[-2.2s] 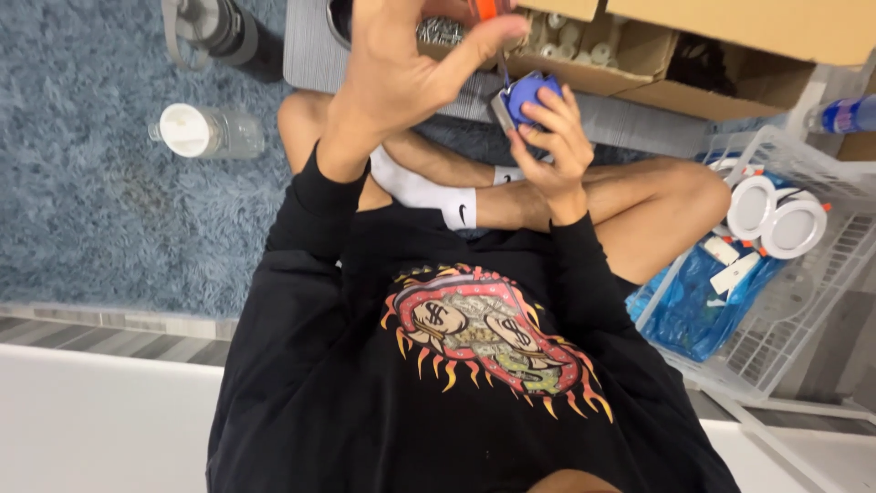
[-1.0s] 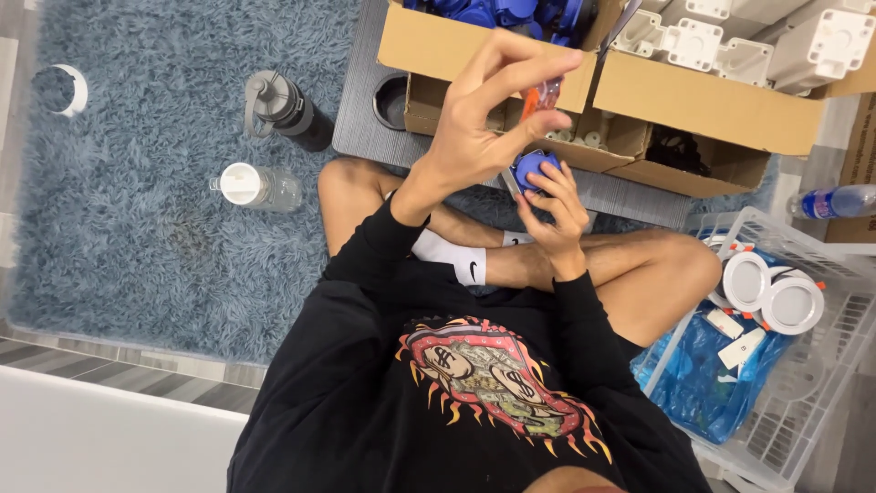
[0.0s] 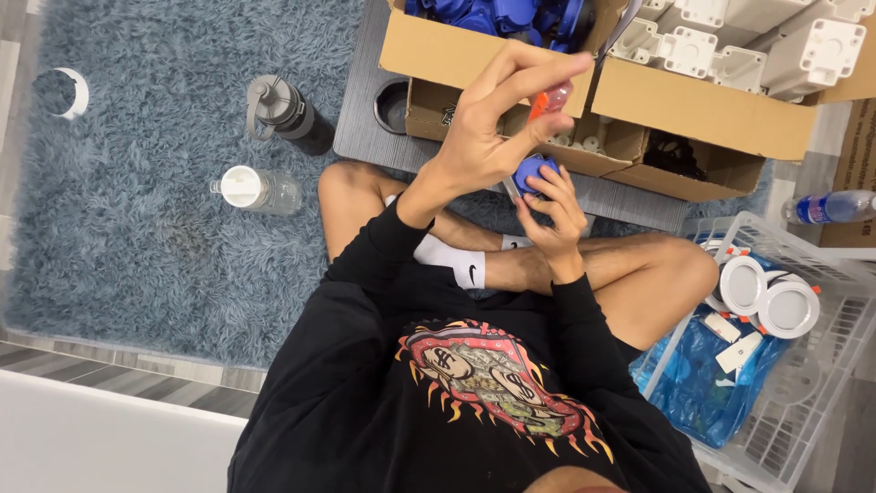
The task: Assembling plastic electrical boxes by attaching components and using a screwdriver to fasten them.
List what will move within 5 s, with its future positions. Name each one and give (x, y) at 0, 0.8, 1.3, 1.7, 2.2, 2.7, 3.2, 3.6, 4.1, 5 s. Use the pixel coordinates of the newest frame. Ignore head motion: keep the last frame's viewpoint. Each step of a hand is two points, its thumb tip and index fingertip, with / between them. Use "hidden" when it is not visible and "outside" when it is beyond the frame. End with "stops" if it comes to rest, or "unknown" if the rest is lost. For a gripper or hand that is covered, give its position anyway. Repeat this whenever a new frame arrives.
left hand: (565, 117)/(579, 66) (560, 112)/(582, 63) (557, 114)/(581, 65) (551, 106)/(584, 69) (563, 115)/(583, 69) (564, 114)/(581, 63) (569, 119)/(582, 68) (573, 121)/(586, 70) (573, 117)/(583, 56) (566, 123)/(579, 67)

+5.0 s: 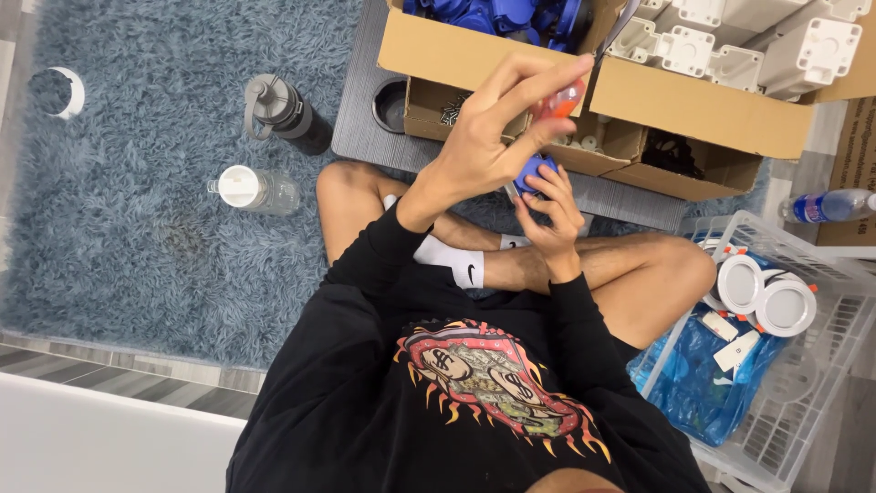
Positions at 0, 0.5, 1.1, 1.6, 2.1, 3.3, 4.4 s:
orange and clear handled screwdriver: (558, 105) (560, 106) (553, 120) (539, 113) (495, 215) hidden hidden
white electrical box with blue socket cover: (532, 175) (533, 175) (536, 179) (533, 177) (526, 172) (514, 244) (513, 240)
left hand: (566, 123)/(579, 67) (555, 117)/(582, 69) (564, 139)/(576, 74) (552, 135)/(558, 64) (482, 212)/(507, 198) (498, 223)/(511, 222) (503, 252)/(512, 209)
right hand: (517, 196)/(525, 202) (518, 196)/(525, 202) (517, 195)/(526, 201) (518, 192)/(526, 201) (516, 192)/(524, 188) (510, 264)/(539, 217) (511, 267)/(532, 213)

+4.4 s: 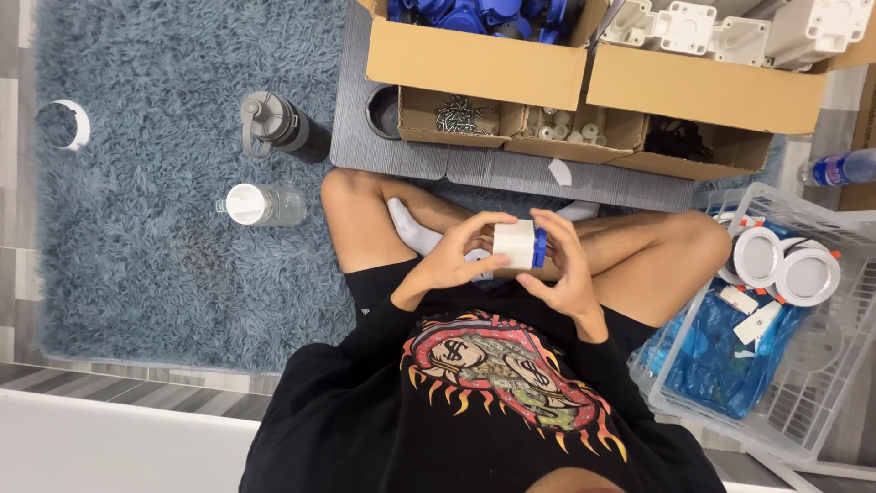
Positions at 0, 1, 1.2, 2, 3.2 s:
right hand: (518, 273)/(536, 217) (534, 256)/(544, 215) (524, 265)/(538, 221) (521, 270)/(537, 225) (532, 259)/(539, 219)

